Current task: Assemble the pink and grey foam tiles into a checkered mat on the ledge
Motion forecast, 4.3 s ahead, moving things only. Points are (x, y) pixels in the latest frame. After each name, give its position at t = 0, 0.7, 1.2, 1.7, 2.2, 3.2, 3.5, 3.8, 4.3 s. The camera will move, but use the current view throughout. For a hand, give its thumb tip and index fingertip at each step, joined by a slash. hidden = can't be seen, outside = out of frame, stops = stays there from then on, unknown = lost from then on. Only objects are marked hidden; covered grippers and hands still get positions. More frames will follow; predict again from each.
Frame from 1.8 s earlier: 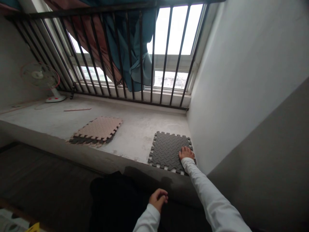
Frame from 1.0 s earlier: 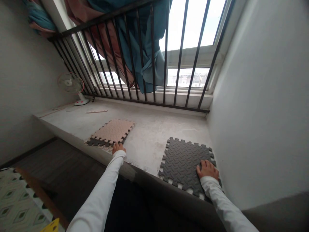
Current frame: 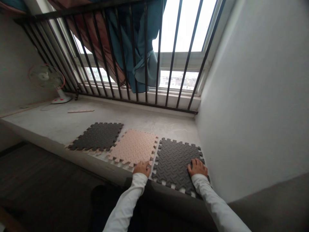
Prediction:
left hand: (146, 167)/(148, 161) (148, 171)/(149, 166) (150, 174)/(151, 168) (150, 175)/(151, 169) (151, 174)/(152, 169) (152, 175)/(152, 171) (154, 175)/(153, 172) (155, 172)/(157, 169) (158, 162)/(159, 159)

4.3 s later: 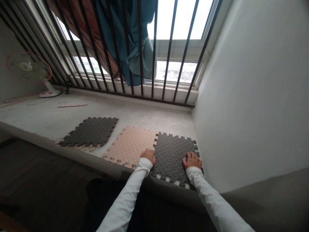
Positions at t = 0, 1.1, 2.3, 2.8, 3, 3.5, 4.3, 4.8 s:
grey foam tile: (91, 132) (91, 132) (99, 129) (171, 130) (175, 130) (175, 130) (175, 124) (175, 125)
left hand: (154, 156)/(154, 153) (157, 141)/(159, 139) (113, 135)/(106, 137) (174, 149)/(169, 141) (157, 155)/(150, 144) (154, 160)/(146, 148) unknown
right hand: (185, 158)/(187, 154) (186, 157)/(187, 154) (186, 156)/(187, 153) (186, 156)/(189, 151) (186, 155)/(189, 149) (176, 149)/(179, 142) (166, 133)/(172, 131) (167, 134)/(173, 131)

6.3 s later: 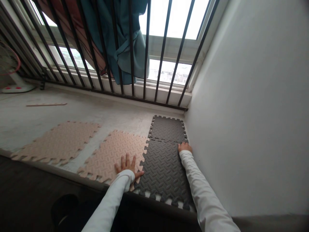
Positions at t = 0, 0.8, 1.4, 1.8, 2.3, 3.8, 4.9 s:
pink foam tile: (60, 141) (60, 141) (60, 141) (60, 141) (60, 141) hidden (136, 121)
right hand: (179, 145)/(183, 144) (172, 146)/(184, 144) (150, 142)/(153, 139) (149, 143)/(155, 139) (153, 144)/(160, 138) (167, 144)/(170, 139) unknown

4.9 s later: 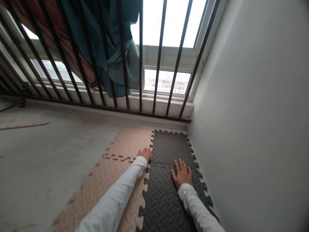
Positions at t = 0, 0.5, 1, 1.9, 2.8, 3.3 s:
left hand: (148, 156)/(152, 152) (147, 158)/(154, 153) (148, 159)/(152, 153) (139, 166)/(135, 157) (123, 164)/(119, 156) (122, 166)/(114, 156)

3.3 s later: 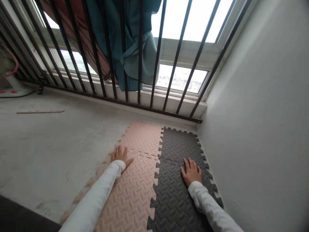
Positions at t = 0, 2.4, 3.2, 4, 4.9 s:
right hand: (182, 167)/(184, 159) (153, 130)/(155, 137) (142, 146)/(145, 154) (147, 143)/(149, 152) (188, 157)/(190, 166)

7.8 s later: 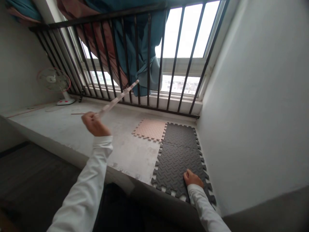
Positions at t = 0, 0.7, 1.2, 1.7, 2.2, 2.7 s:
pink foam tile: (150, 129) (147, 129) (148, 129) (149, 128) (148, 124) (148, 112)
left hand: (96, 117)/(98, 114) (156, 136)/(155, 136) (156, 139)/(155, 139) (156, 140)/(155, 138) (156, 131)/(155, 130) (149, 117)/(147, 118)

